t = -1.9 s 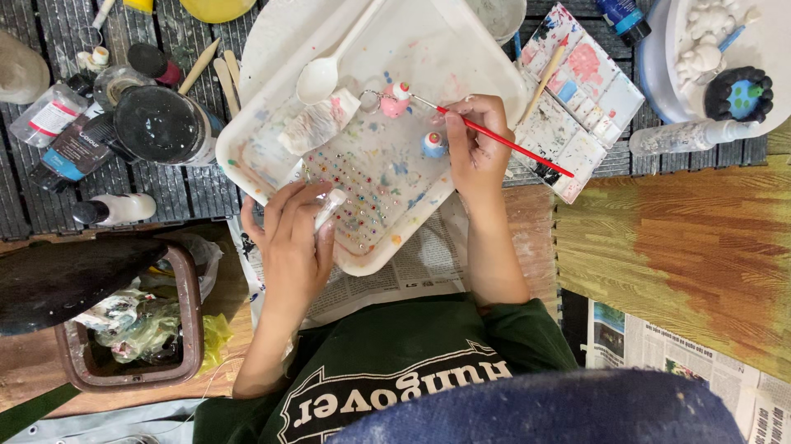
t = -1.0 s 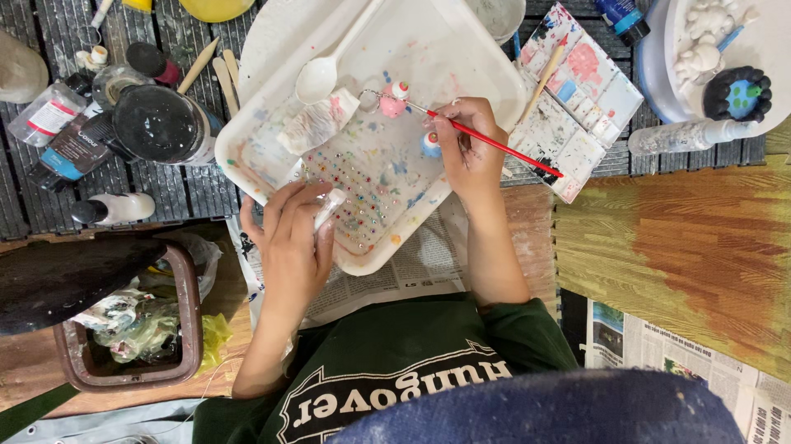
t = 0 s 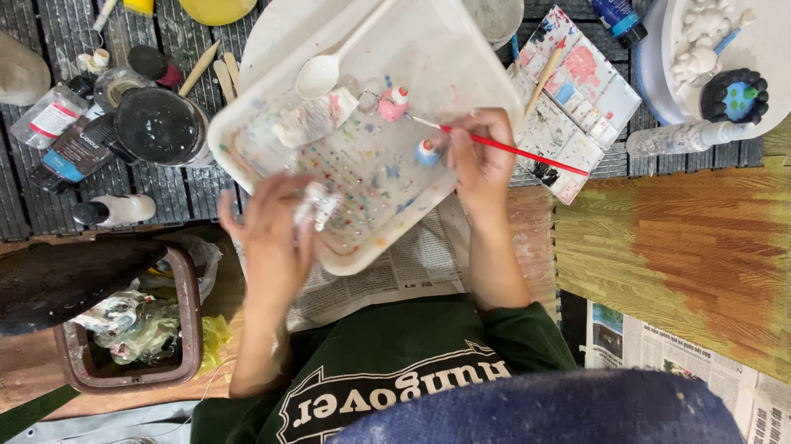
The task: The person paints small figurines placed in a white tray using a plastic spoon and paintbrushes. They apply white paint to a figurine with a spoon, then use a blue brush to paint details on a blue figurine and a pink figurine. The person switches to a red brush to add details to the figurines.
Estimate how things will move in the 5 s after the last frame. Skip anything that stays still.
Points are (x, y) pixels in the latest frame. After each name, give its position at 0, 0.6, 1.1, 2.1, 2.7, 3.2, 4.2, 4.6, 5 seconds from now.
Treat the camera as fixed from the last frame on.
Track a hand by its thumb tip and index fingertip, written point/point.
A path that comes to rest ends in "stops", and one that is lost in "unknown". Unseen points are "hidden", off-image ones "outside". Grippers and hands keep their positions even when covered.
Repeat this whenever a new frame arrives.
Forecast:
red paintbrush: (509, 149) (554, 190) (545, 192) (477, 175) (476, 174) (475, 173) (525, 173) (562, 164) (557, 159)
white plastic tray: (367, 130) (343, 113) (349, 111) (349, 111) (349, 111) (349, 111) (350, 114) (349, 118) (368, 124)
small white glue tube: (319, 206) (286, 229) (293, 219) (297, 214) (297, 214) (298, 214) (302, 223) (316, 234) (281, 231)
left hand: (311, 213)/(307, 198) (295, 229)/(289, 220) (300, 223)/(290, 215) (303, 220)/(293, 211) (303, 221)/(295, 211) (305, 220)/(296, 212) (310, 229)/(304, 215) (323, 238)/(318, 225) (294, 230)/(286, 215)
right hand: (463, 129)/(472, 122) (514, 167)/(521, 165) (504, 168)/(513, 163) (433, 154)/(439, 144) (433, 154)/(440, 144) (433, 153)/(440, 144) (485, 146)/(494, 141) (545, 140)/(541, 135) (545, 145)/(536, 144)

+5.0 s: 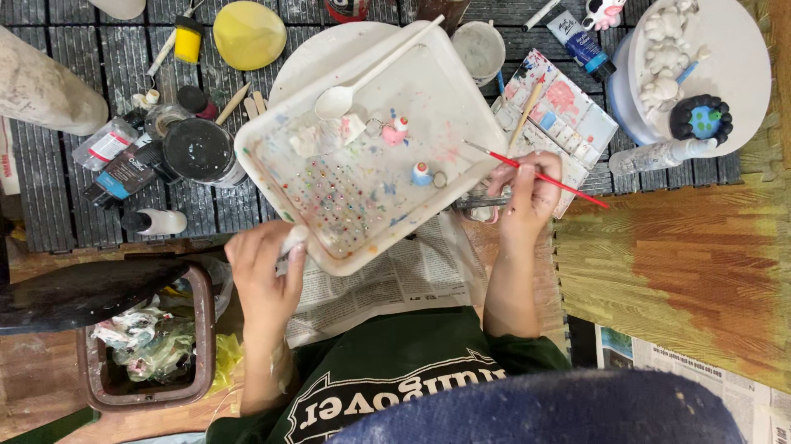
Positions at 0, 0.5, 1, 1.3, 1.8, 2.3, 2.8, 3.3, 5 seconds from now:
red paintbrush: (541, 176) (473, 230) (433, 229) (431, 238) (431, 234) (430, 235) (444, 213) (466, 136) outside
white plastic tray: (370, 148) (354, 158) stops
small white glue tube: (292, 244) (388, 241) hidden hidden hidden hidden hidden hidden hidden
left hand: (303, 244)/(296, 230) (383, 254)/(382, 232) (423, 256)/(413, 237) (427, 270)/(426, 265) (424, 261)/(413, 283) (422, 252)/(401, 279) (391, 221)/(399, 219) (365, 209)/(366, 185) (320, 227)/(316, 206)
right hand: (529, 164)/(522, 163) (452, 210)/(452, 204) (413, 226)/(426, 228) (424, 247)/(436, 250) (430, 247)/(431, 246) (430, 250)/(429, 239) (417, 182)/(421, 179) (438, 146)/(448, 128) outside

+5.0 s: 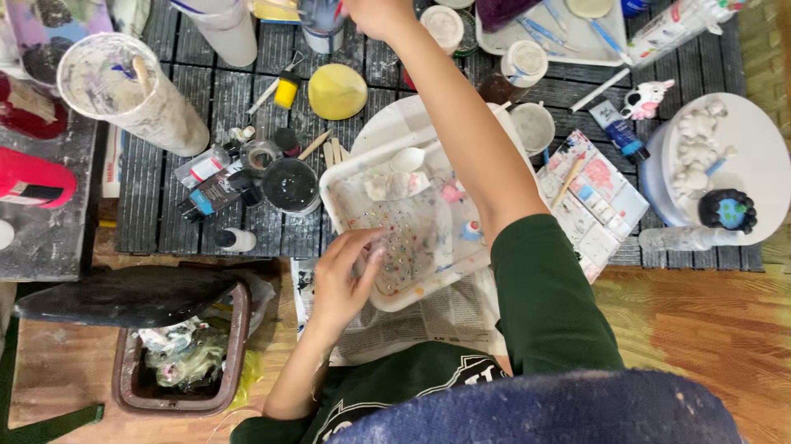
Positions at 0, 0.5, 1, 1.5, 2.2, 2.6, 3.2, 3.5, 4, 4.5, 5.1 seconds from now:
left hand: (378, 251)/(378, 232) (371, 181)/(363, 163) (372, 169)/(383, 146) (373, 170)/(384, 146) (370, 168)/(380, 146) (370, 169)/(381, 145) (369, 167)/(381, 146) stops
right hand: outside/(336, 6) (418, 121)/(414, 110) (415, 163)/(402, 147) (425, 156)/(402, 143) (421, 161)/(399, 151) (416, 162)/(399, 145) stops

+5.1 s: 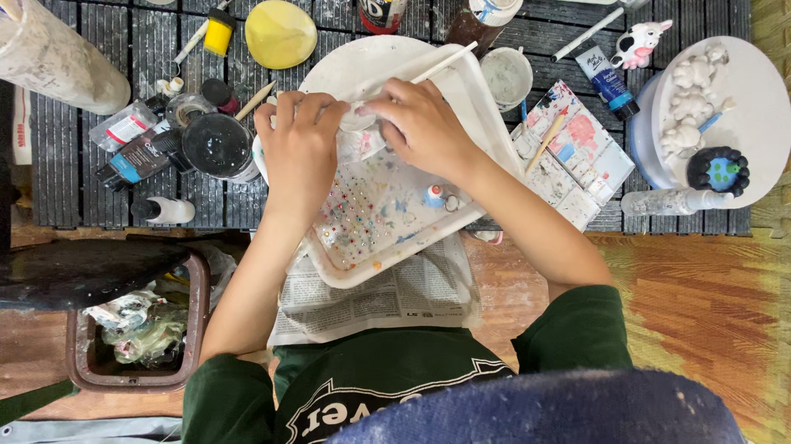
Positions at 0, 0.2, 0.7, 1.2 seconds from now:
left hand: (328, 127)/(342, 105) (328, 127)/(342, 106) (326, 127)/(334, 105) (363, 185)/(373, 169)
right hand: (387, 124)/(365, 104) (388, 123)/(363, 102) (441, 123)/(435, 105) (462, 164)/(463, 148)

